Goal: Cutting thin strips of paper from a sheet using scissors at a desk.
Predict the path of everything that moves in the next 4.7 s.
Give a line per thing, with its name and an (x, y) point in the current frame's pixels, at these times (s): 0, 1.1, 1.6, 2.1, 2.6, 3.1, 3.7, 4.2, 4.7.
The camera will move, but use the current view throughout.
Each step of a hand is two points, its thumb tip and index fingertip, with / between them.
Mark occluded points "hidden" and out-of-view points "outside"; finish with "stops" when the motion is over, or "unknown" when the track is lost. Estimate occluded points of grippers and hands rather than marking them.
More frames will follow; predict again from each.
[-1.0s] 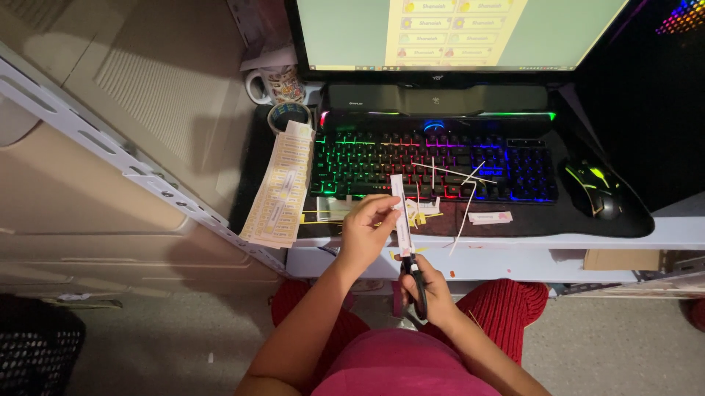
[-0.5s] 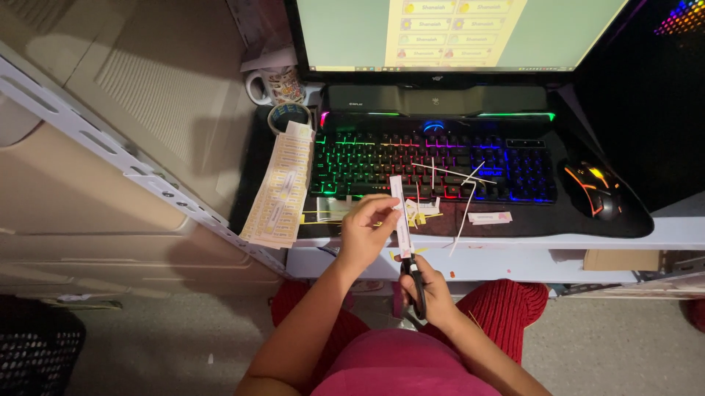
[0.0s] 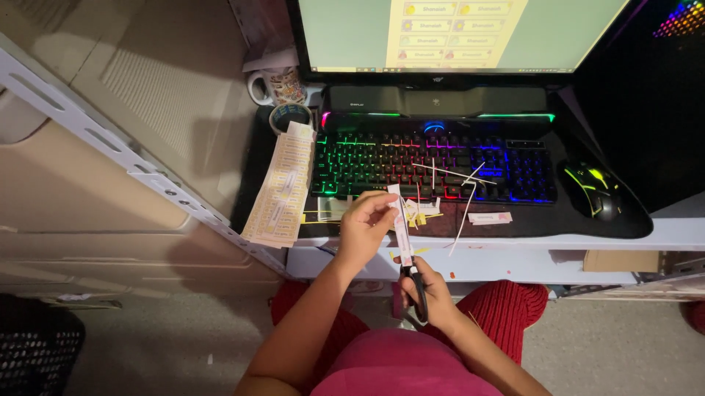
black-handled scissors: (410, 270) (412, 266) (414, 262) (414, 262) (414, 261) (413, 258) (425, 253) (409, 267) (364, 231)
white printed paper label strip: (401, 224) (402, 227) (402, 228) (401, 227) (401, 227) (401, 226) (387, 242) (402, 247) (359, 217)
left hand: (395, 211)/(396, 197) (396, 214)/(396, 196) (396, 215)/(395, 197) (396, 214)/(395, 196) (396, 214)/(394, 196) (396, 213)/(396, 196) (400, 223)/(396, 208) (409, 250)/(408, 248) (361, 189)/(363, 189)
right hand: (403, 280)/(395, 263) (403, 277)/(401, 273) (404, 273)/(399, 261) (402, 272)/(398, 258) (402, 271)/(397, 256) (400, 268)/(396, 255) (407, 273)/(409, 252) (399, 298)/(396, 268) (573, 186)/(593, 164)

